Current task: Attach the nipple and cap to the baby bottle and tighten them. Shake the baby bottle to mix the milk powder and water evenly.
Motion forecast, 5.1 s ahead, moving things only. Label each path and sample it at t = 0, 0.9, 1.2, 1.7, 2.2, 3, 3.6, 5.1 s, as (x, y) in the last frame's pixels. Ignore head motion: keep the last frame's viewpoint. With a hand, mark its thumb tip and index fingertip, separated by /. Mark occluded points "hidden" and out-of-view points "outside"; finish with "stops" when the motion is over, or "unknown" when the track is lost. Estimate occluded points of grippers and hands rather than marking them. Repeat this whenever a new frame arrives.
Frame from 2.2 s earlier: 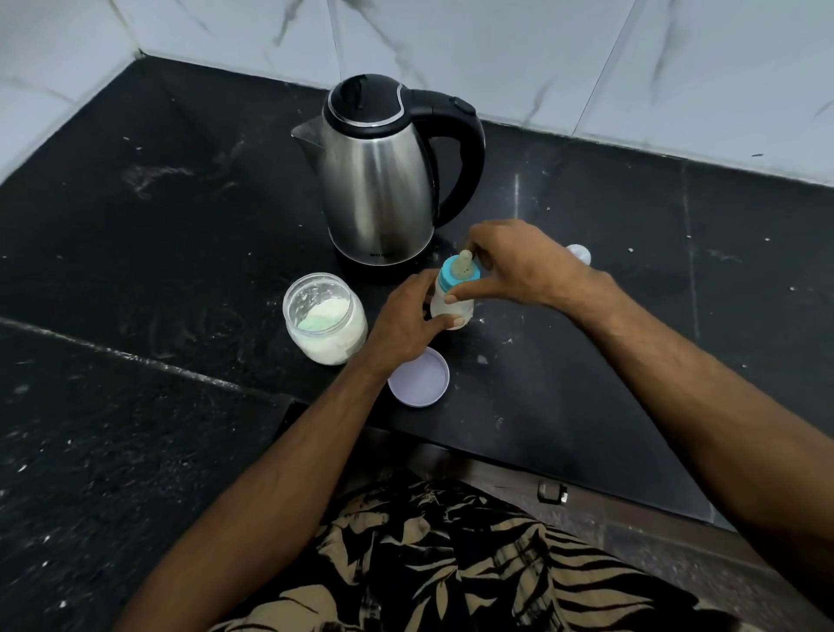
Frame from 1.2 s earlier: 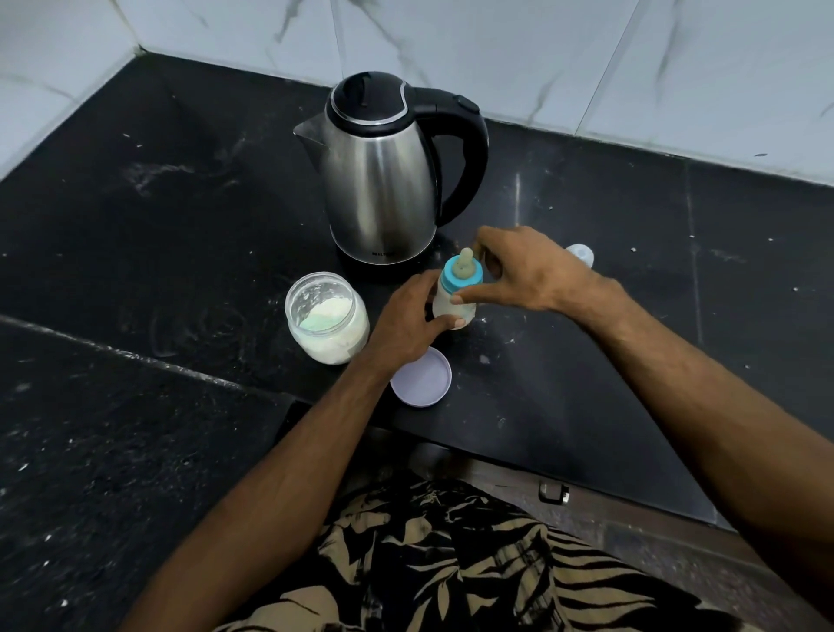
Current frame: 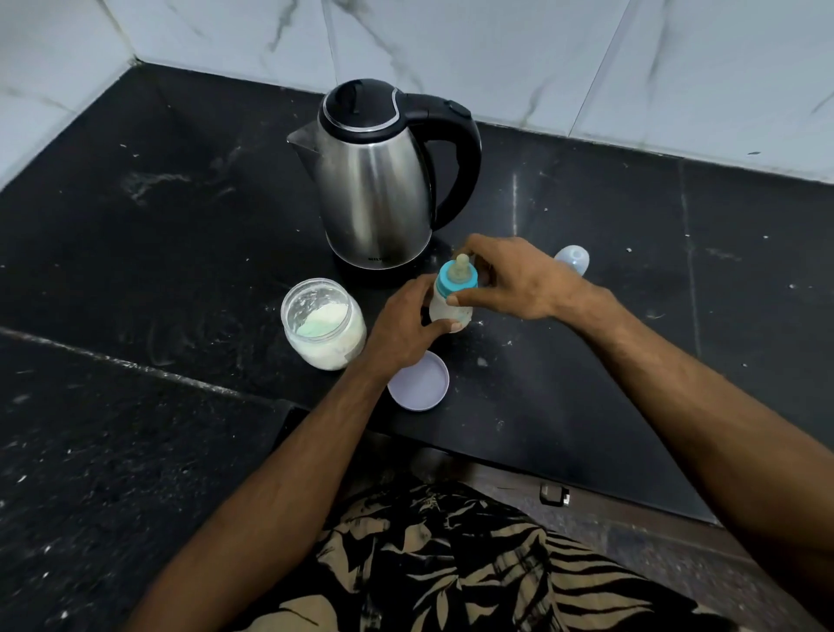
translucent baby bottle: (450, 309) (450, 310) (447, 309) (444, 309) (451, 307) (454, 307) (448, 306) (473, 301)
bottle nipple with blue ring: (457, 275) (458, 275) (459, 274) (459, 275) (455, 279) (458, 279) (458, 281) (504, 250)
clear dome bottle cap: (571, 261) (571, 261) (571, 261) (571, 261) (571, 261) (545, 218) (461, 267) (517, 231)
left hand: (459, 322)/(442, 282) (465, 320)/(452, 277) (462, 321)/(450, 277) (457, 316)/(446, 276) (469, 321)/(446, 279) (467, 323)/(448, 278) (472, 316)/(451, 279) (427, 324)/(425, 304)
right hand: (449, 298)/(458, 266) (442, 293)/(451, 257) (434, 289)/(466, 263) (435, 285)/(464, 267) (511, 258)/(522, 246) (526, 230)/(557, 193) (448, 288)/(452, 244) (483, 265)/(524, 212)

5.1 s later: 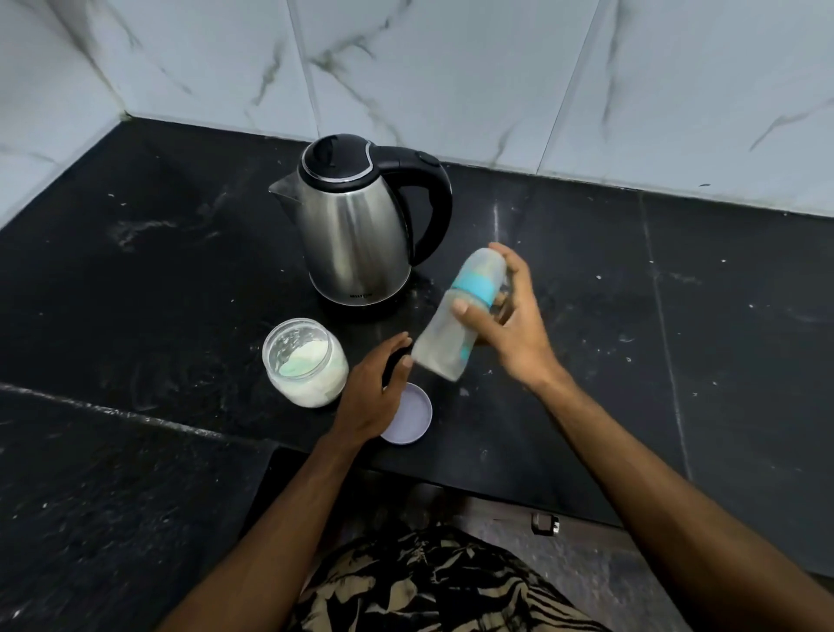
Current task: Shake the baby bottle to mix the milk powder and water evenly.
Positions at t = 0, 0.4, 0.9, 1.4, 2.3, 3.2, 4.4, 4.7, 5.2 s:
translucent baby bottle: (450, 335) (454, 358) (493, 301) (451, 381) (473, 317) (461, 370) (491, 295) (482, 313) (477, 320)
bottle nipple with blue ring: (476, 285) (470, 306) (535, 266) (464, 324) (510, 277) (469, 313) (527, 247) (510, 260) (507, 265)
clear dome bottle cap: (485, 268) (476, 288) (550, 257) (470, 306) (526, 265) (476, 295) (545, 229) (524, 241) (522, 242)
right hand: (456, 301)/(493, 249) (453, 330)/(476, 269) (511, 273)/(538, 245) (448, 352)/(466, 287) (486, 291)/(515, 253) (458, 350)/(469, 271) (499, 275)/(537, 213) (488, 287)/(522, 220) (486, 292)/(521, 223)

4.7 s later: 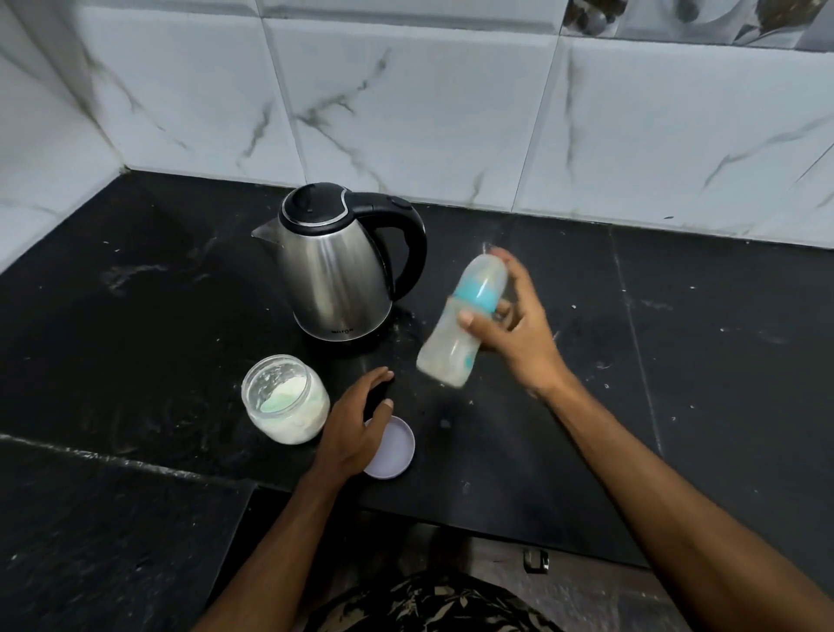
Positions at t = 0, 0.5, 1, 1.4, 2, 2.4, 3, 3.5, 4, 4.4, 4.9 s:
translucent baby bottle: (453, 344) (448, 351) (438, 399) (451, 366) (427, 417) (430, 404) (431, 403) (438, 377) (447, 349) (430, 388) (431, 404)
bottle nipple with blue ring: (477, 293) (473, 297) (447, 343) (472, 314) (433, 356) (442, 346) (443, 345) (457, 320) (478, 300) (446, 331) (439, 349)
clear dome bottle cap: (485, 275) (481, 276) (449, 323) (479, 294) (436, 337) (446, 327) (447, 324) (462, 302) (488, 284) (452, 311) (442, 328)
right hand: (457, 319)/(487, 255) (455, 324)/(485, 258) (435, 378)/(446, 301) (452, 339)/(480, 276) (424, 392)/(434, 314) (428, 378)/(443, 302) (430, 374)/(448, 299) (440, 348)/(465, 279) (454, 325)/(488, 271) (431, 360)/(453, 289) (425, 382)/(441, 303)

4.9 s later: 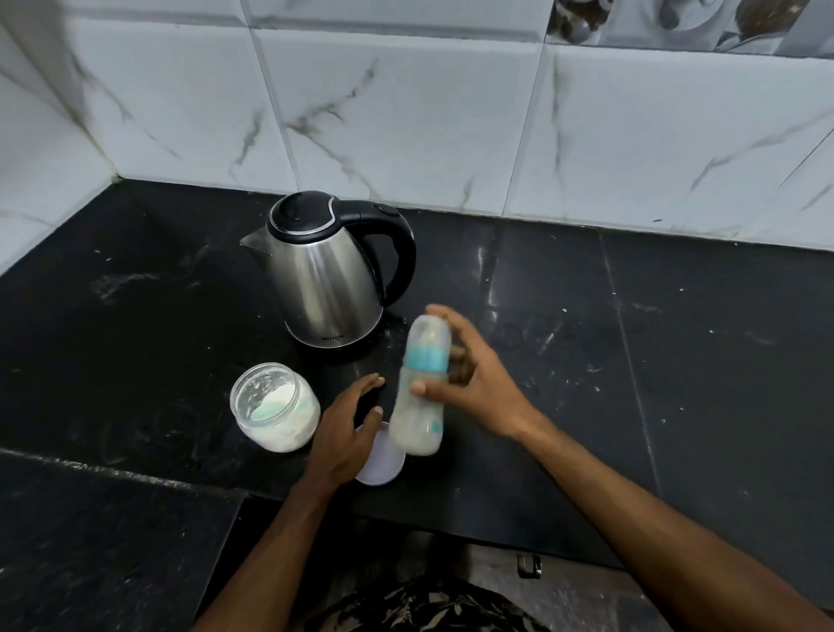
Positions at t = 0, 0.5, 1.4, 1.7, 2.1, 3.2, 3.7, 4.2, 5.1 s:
translucent baby bottle: (418, 410) (443, 339) (424, 401) (418, 419) (418, 410) (437, 365) (414, 417) (452, 332) (411, 418)
bottle nipple with blue ring: (426, 356) (478, 295) (435, 345) (426, 361) (428, 353) (465, 313) (423, 361) (485, 289) (419, 360)
clear dome bottle cap: (429, 335) (490, 279) (440, 326) (428, 340) (431, 331) (475, 297) (426, 340) (497, 275) (422, 339)
right hand: (412, 388)/(427, 310) (455, 317)/(487, 265) (421, 376)/(439, 302) (416, 394)/(426, 318) (415, 386)/(428, 309) (444, 336)/(470, 285) (412, 390)/(425, 319) (463, 308)/(490, 267) (411, 390)/(418, 318)

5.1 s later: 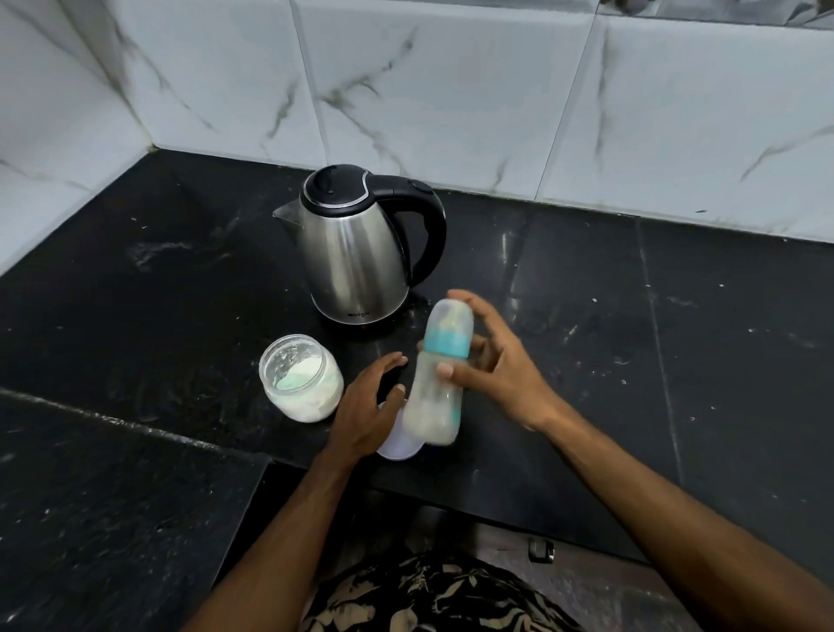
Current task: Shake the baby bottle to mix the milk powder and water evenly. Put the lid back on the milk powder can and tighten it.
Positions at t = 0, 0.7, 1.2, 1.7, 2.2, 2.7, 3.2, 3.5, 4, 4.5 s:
translucent baby bottle: (435, 397) (435, 408) (456, 326) (433, 409) (456, 350) (433, 393) (428, 401) (442, 321) (431, 327) (431, 329)
bottle nipple with blue ring: (447, 340) (443, 349) (489, 280) (441, 349) (482, 297) (449, 334) (439, 344) (448, 283) (433, 300) (433, 302)
clear dome bottle cap: (451, 319) (446, 327) (501, 264) (443, 327) (491, 279) (455, 310) (442, 323) (452, 263) (434, 284) (434, 286)
left hand: (400, 386)/(402, 359) (400, 387)/(401, 359) (400, 386)/(403, 356) (399, 386)/(401, 358) (398, 388)/(402, 357) (401, 387)/(401, 357) (400, 386)/(400, 356) (400, 386)/(403, 356) (398, 389)/(401, 359) (426, 417)/(401, 363)
right hand: (437, 369)/(448, 298) (434, 380)/(443, 306) (469, 298)/(493, 254) (432, 375)/(443, 305) (468, 311)/(494, 261) (442, 358)/(458, 288) (428, 377)/(439, 304) (429, 311)/(461, 231) (417, 327)/(434, 256) (430, 326)/(475, 264)

